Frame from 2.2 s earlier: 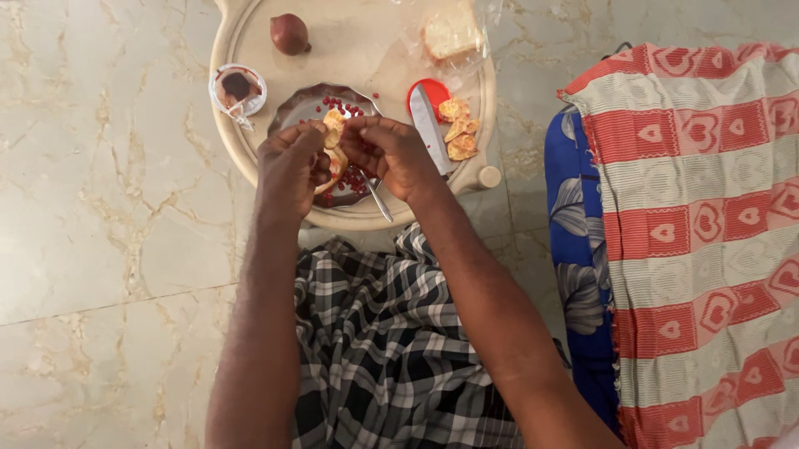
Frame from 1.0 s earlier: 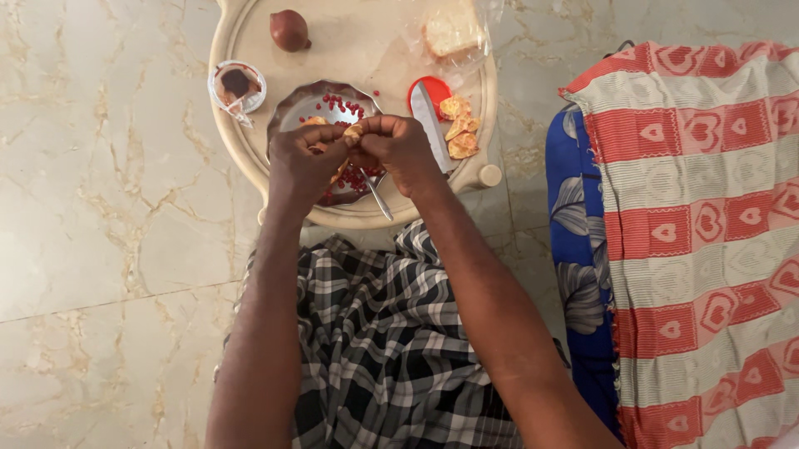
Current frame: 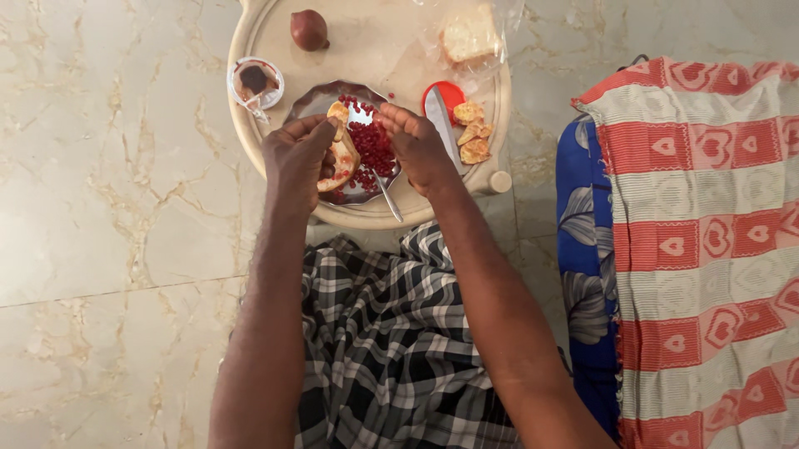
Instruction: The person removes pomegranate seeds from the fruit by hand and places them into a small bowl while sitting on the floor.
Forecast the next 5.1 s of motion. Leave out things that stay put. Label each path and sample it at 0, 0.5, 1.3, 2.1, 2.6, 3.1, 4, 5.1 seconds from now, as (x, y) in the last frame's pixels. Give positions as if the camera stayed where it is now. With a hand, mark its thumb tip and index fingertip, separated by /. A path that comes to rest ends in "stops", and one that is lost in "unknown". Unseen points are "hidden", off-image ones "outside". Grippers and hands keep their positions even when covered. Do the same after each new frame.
yellowish pomegranate rind piece: (337, 114) (341, 119) (361, 134) (443, 126) (491, 121) stops
pomegranate chunk with red seeds: hidden hidden hidden (331, 143) (343, 137) (351, 127) (351, 126) (352, 133)
left hand: (331, 121)/(335, 123) (334, 126)/(337, 128) (351, 136)/(358, 140) (323, 122)/(339, 113) (342, 130)/(339, 108) (333, 115)/(352, 109) (364, 145)/(346, 106) (372, 154)/(344, 119)
right hand: (390, 130)/(381, 107) (389, 121)/(381, 104) (370, 126)/(363, 119) (467, 114)/(480, 95) (368, 142)/(361, 125) (355, 153)/(353, 120) (371, 137)/(363, 112) (377, 131)/(372, 121)

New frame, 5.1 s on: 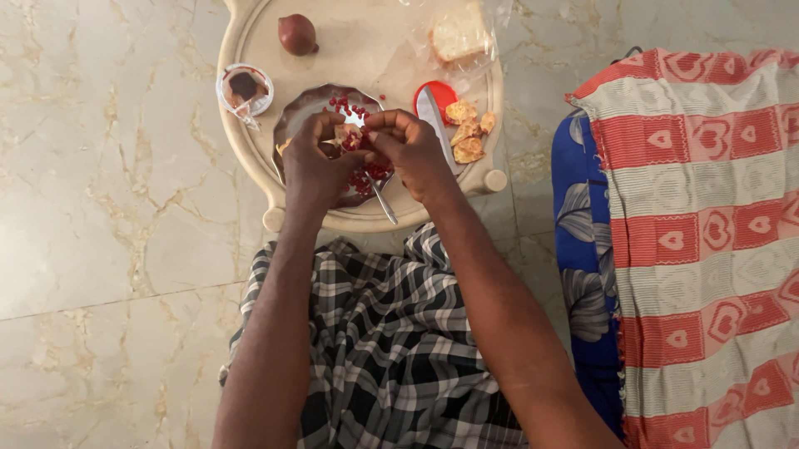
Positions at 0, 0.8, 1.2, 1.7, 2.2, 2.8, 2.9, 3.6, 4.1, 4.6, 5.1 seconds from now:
left hand: (370, 157)/(341, 124) (356, 152)/(340, 116) (352, 149)/(336, 113) (353, 148)/(335, 109) (349, 150)/(337, 109) (351, 140)/(343, 110) (348, 140)/(342, 111) (349, 147)/(342, 114) (349, 154)/(346, 124) (345, 150)/(340, 120) (339, 144)/(340, 113)
right hand: (374, 134)/(369, 125) (371, 133)/(363, 127) (376, 125)/(370, 129) (370, 128)/(379, 144) (379, 138)/(374, 127) (364, 127)/(358, 116) (360, 130)/(357, 119) (359, 138)/(361, 114) (359, 142)/(355, 131) (370, 141)/(357, 130) (376, 125)/(359, 125)

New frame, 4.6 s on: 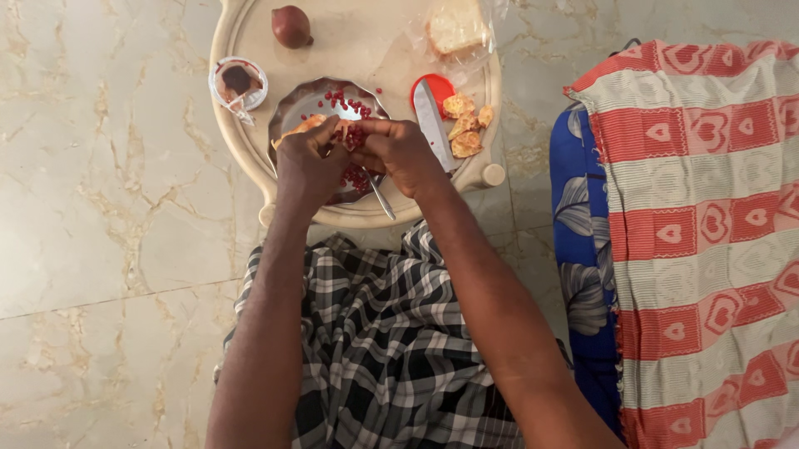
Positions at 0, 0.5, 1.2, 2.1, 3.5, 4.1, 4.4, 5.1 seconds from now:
pomegranate chunk with red seeds: (348, 133) (338, 126) (335, 124) (346, 128) (343, 131) (349, 135) stops
left hand: (339, 147)/(334, 116) (334, 141)/(334, 109) (332, 138)/(340, 108) (343, 141)/(339, 114) (339, 140)/(344, 114) (338, 146)/(346, 115) stops
right hand: (365, 138)/(351, 126) (370, 121)/(354, 121) (371, 130)/(358, 108) (354, 133)/(358, 109) (356, 129)/(349, 124) (357, 131)/(353, 130) (357, 136)/(351, 133) (364, 129)/(354, 128)

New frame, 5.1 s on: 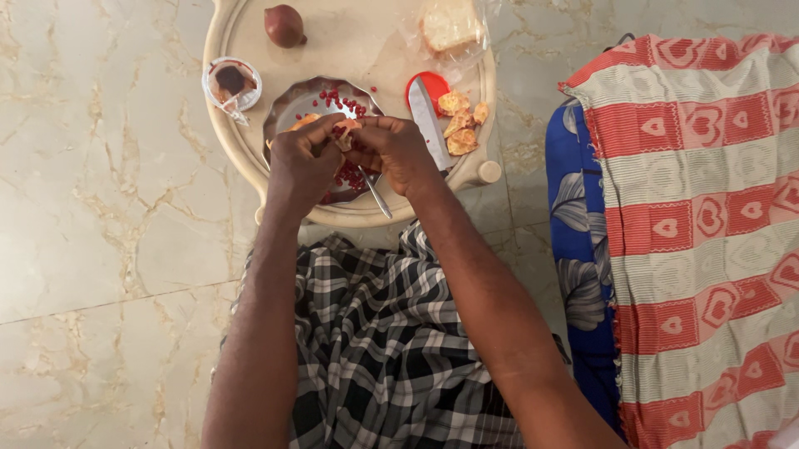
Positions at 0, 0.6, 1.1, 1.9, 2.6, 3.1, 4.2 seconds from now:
pomegranate chunk with red seeds: (345, 132) (348, 133) (346, 133) (344, 130) (324, 118) (314, 108) (320, 110)
left hand: (335, 146)/(344, 115) (336, 147)/(345, 113) (340, 142)/(350, 118) (336, 140)/(341, 108) (313, 131)/(314, 98) (307, 126)/(302, 91) (320, 126)/(319, 98)
right hand: (358, 128)/(349, 127) (357, 128)/(349, 127) (356, 128)/(348, 129) (356, 125)/(346, 126) (370, 134)/(352, 118) (366, 137)/(348, 114) (323, 151)/(324, 137)

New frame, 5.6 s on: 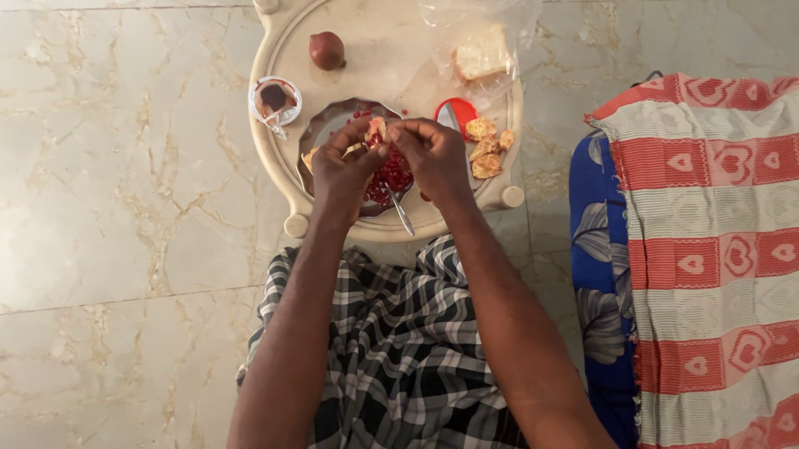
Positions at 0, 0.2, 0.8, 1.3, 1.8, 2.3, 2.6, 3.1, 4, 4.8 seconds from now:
pomegranate chunk with red seeds: (377, 131) (379, 136) (384, 144) (386, 148) (387, 151) (377, 150) (379, 153) (375, 153) (375, 159) hidden
left hand: (385, 150)/(375, 122) (386, 156)/(378, 127) (381, 160)/(376, 132) (384, 162)/(384, 135) (381, 163)/(384, 144) (383, 153)/(381, 144) (378, 149)/(382, 146) (362, 140)/(371, 135) (372, 150)/(377, 141) (375, 143)/(382, 142)
right hand: (396, 130)/(393, 125) (390, 137)/(392, 124) (399, 144)/(393, 128) (397, 147)/(394, 140) (401, 149)/(397, 146) (387, 151)/(383, 148) (390, 154)/(390, 150) (409, 139)/(403, 134) (404, 149)/(401, 137) (413, 143)/(412, 130)

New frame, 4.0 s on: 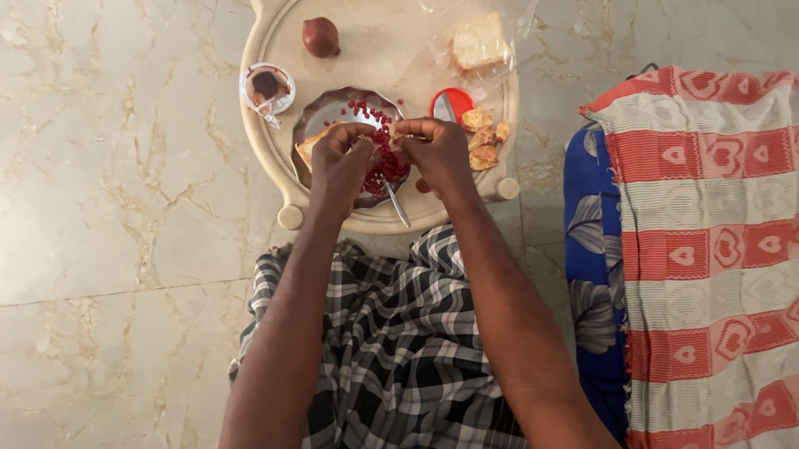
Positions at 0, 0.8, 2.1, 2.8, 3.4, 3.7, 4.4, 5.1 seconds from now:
pomegranate chunk with red seeds: (372, 152) hidden hidden hidden hidden hidden hidden (346, 145)
small pale pomegranate pith fragment: (398, 142) (405, 133) (390, 138) (390, 139) (379, 135) (376, 128) (390, 125) hidden
left hand: (369, 142)/(374, 133) (372, 135)/(379, 135) (386, 152)/(385, 138) (382, 152)/(379, 139) (370, 145)/(368, 133) (364, 137)/(363, 131) (365, 137)/(364, 133) (335, 119)/(358, 119)
right hand: (402, 142)/(398, 130) (411, 136)/(409, 123) (398, 132)/(389, 131) (398, 147)/(385, 132) (393, 143)/(387, 127) (396, 144)/(382, 123) (394, 132)/(389, 118) (475, 135)/(477, 116)

